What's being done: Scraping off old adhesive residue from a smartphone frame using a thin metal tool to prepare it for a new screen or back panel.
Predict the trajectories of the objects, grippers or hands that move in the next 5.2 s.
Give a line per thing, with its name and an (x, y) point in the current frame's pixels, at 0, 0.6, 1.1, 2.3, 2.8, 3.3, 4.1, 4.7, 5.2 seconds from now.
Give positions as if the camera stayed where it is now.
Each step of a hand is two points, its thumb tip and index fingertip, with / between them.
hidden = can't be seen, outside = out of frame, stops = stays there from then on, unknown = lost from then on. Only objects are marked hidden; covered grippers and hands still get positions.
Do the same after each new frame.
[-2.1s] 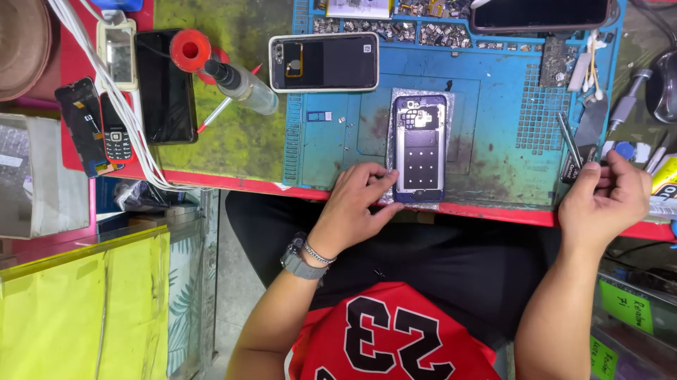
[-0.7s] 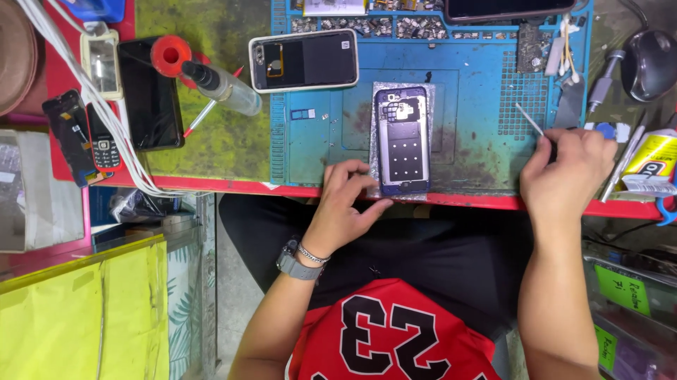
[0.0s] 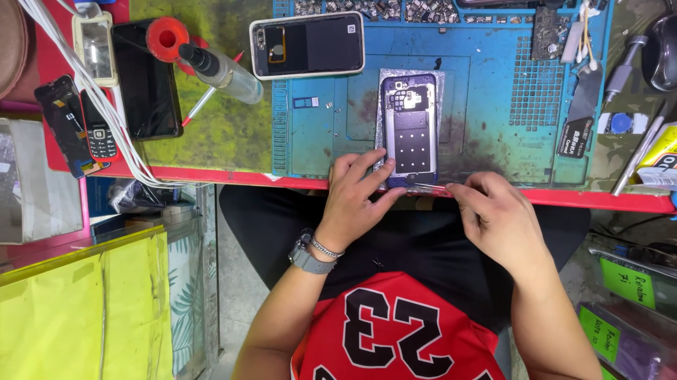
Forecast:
right hand: (463, 192)/(452, 194) (464, 196)/(443, 184) (474, 208)/(441, 189) (468, 192)/(444, 188) (471, 191)/(446, 187) (467, 183)/(444, 184) (461, 186)/(435, 188) (465, 182)/(441, 186) (464, 188)/(438, 183)

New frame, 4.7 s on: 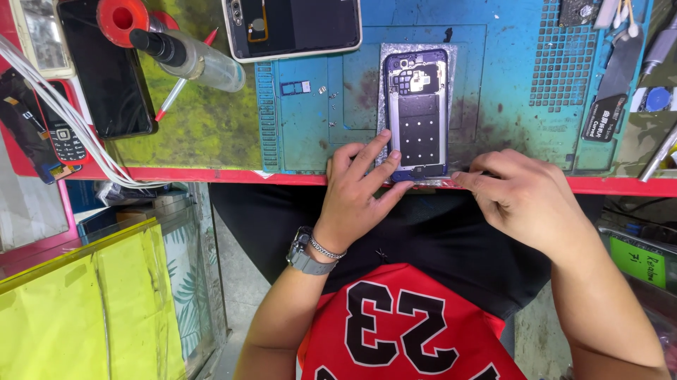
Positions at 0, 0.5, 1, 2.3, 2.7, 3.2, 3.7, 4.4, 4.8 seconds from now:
right hand: (481, 176)/(453, 181) (479, 182)/(449, 177) (457, 181)/(454, 183) (472, 186)/(453, 185) (473, 186)/(448, 179) (469, 183)/(442, 179) (475, 192)/(445, 176) (457, 198)/(441, 193) (447, 196)/(445, 194)

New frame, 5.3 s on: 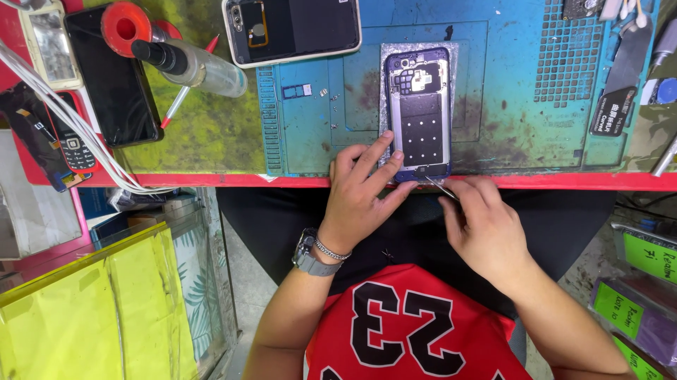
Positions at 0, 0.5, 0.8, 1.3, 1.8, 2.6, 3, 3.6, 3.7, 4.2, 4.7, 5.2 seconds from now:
thin metal scraping tool: (441, 188) (440, 188) (437, 184) (438, 185) (435, 182) (435, 184) (438, 185) (433, 185) (434, 188) (446, 216) (448, 261) (544, 173)
left hand: (416, 181)/(402, 155) (416, 181)/(402, 154) (416, 181)/(403, 155) (416, 181)/(402, 155) (416, 181)/(403, 155) (416, 182)/(405, 155) (416, 182)/(403, 155) (417, 182)/(404, 155) (417, 182)/(404, 156) (420, 208)/(425, 192) (414, 240)/(415, 245) (317, 227)/(318, 226)
right hand: (445, 197)/(447, 183) (442, 199)/(442, 185) (450, 196)/(445, 187) (448, 195)/(445, 188) (453, 195)/(444, 195) (448, 183)/(441, 190) (458, 185)/(449, 190) (453, 181)/(442, 189) (454, 182)/(442, 187) (446, 204)/(436, 204) (432, 236)/(453, 236) (541, 173)/(532, 156)

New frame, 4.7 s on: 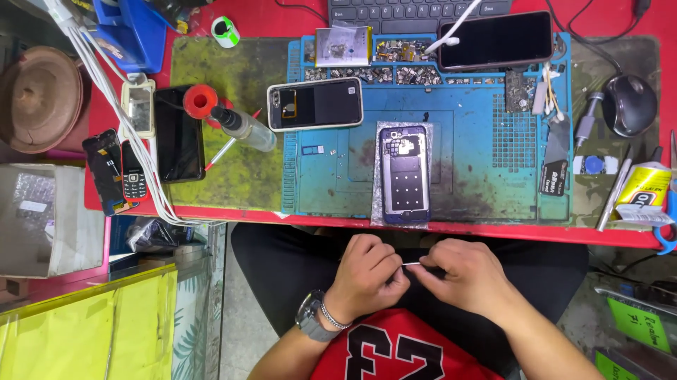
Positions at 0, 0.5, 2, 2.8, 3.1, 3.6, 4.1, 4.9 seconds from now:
thin metal scraping tool: (413, 264) (489, 205) (489, 167) stops
cream phone case: (314, 104) (314, 104) (317, 101) (338, 93) (337, 92) (349, 89) (349, 90) (342, 89)
dark phone back cover: (314, 104) (314, 104) (319, 99) (338, 92) (338, 91) (351, 86) (351, 88) (344, 87)
left hand: (394, 264)/(395, 267) (316, 250)/(318, 250) (291, 98)/(283, 94) (306, 93)/(300, 98) (324, 102)/(308, 89) (364, 103)/(341, 70) (367, 108)/(344, 70) (368, 115)/(342, 66)
right hand: (412, 267)/(430, 268) (494, 217)/(487, 204) (451, 174)/(453, 167) (388, 96)/(384, 95) (386, 100)/(384, 98) (388, 105)/(382, 92) (384, 102)/(382, 94) (375, 101)/(374, 93)

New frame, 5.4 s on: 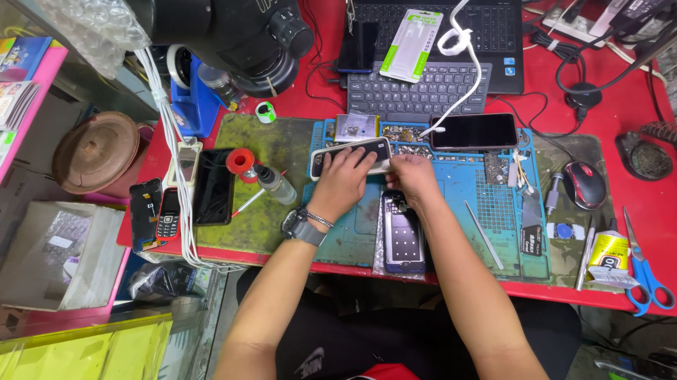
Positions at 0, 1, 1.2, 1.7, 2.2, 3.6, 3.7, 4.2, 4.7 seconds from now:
thin metal scraping tool: (483, 234) (483, 234) (483, 234) (424, 249) (360, 264) (351, 257) (350, 255) (358, 264) (358, 264)
dark phone back cover: (350, 155) (323, 253) (325, 253) (311, 253) stops
left hand: (363, 171)/(374, 154) (327, 281)/(326, 282) (325, 283)/(341, 272) (327, 278)/(339, 262) (331, 280)/(346, 260) (334, 276)/(348, 259) (334, 277)/(348, 259) (330, 279)/(347, 257) (335, 276)/(350, 258)
right hand: (390, 165)/(387, 164) (495, 241)/(501, 229) (497, 238)/(497, 232) (444, 264)/(446, 255) (377, 281)/(367, 270) (365, 273)/(360, 271) (365, 273)/(359, 270) (371, 284)/(364, 270) (370, 280)/(363, 275)

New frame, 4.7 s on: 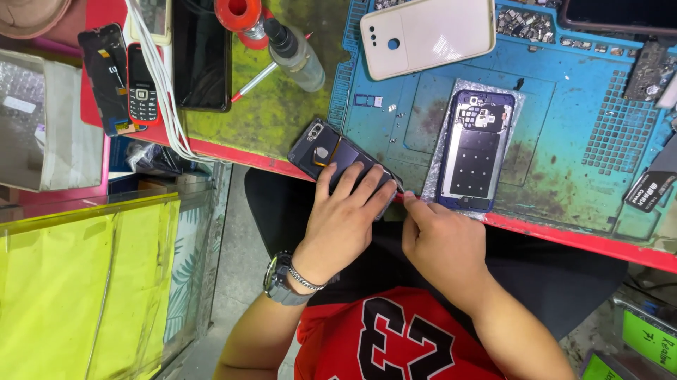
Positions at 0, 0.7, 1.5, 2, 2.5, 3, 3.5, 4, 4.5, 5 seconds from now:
dark phone back cover: (344, 167) (343, 168) (344, 167) (344, 174) (349, 178) stops
left hand: (372, 205)/(395, 185) (370, 206)/(394, 186) (367, 209)/(392, 183) (371, 213)/(395, 189) (382, 218)/(399, 197) stops

